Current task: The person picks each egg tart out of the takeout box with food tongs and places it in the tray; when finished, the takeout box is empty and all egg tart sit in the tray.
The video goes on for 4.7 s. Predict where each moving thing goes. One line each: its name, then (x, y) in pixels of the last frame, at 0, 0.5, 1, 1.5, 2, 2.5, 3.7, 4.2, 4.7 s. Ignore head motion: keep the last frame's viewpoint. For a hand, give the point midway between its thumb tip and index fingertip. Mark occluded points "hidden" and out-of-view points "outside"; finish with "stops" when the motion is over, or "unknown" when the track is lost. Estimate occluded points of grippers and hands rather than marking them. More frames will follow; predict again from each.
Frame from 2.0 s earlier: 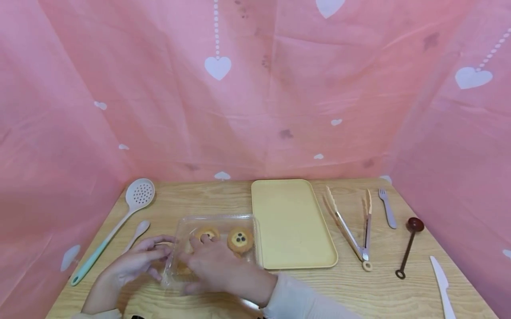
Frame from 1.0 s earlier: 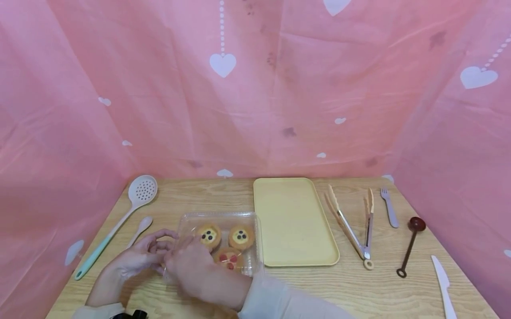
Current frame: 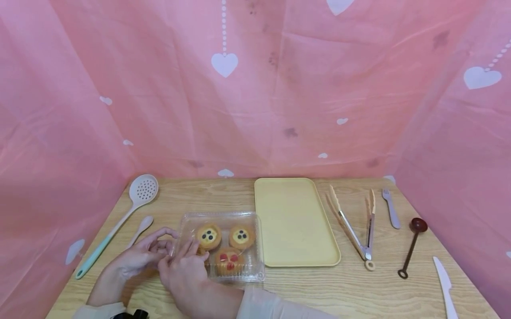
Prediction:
clear plastic hinged takeout box: (217, 248) (217, 247) (217, 248) (216, 248) (216, 247) (215, 241) (219, 236) stops
right hand: (179, 269) (173, 268) (190, 272) (234, 267) (239, 262) (241, 250) (349, 203) (366, 223) (367, 220)

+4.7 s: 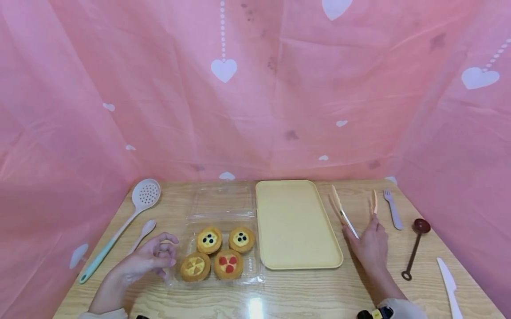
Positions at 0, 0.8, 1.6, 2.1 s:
metal food tongs with cream tips: (362, 228) (369, 202) (332, 200) (278, 221)
right hand: (369, 221) (374, 201) (343, 203) (290, 222)

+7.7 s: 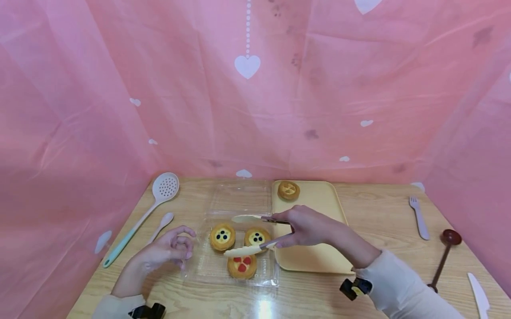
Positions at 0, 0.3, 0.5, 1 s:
metal food tongs with cream tips: (269, 232) (256, 235) (249, 239) (246, 237)
right hand: (278, 233) (265, 237) (258, 240) (257, 239)

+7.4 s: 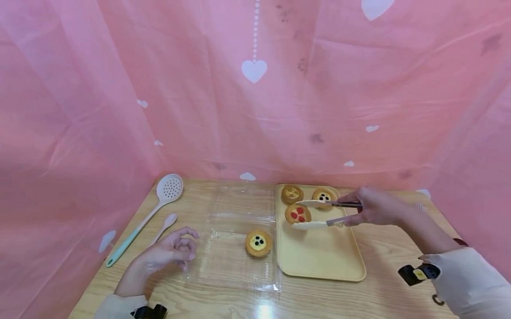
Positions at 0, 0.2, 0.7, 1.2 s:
metal food tongs with cream tips: (332, 214) (330, 217) (326, 224) (322, 219)

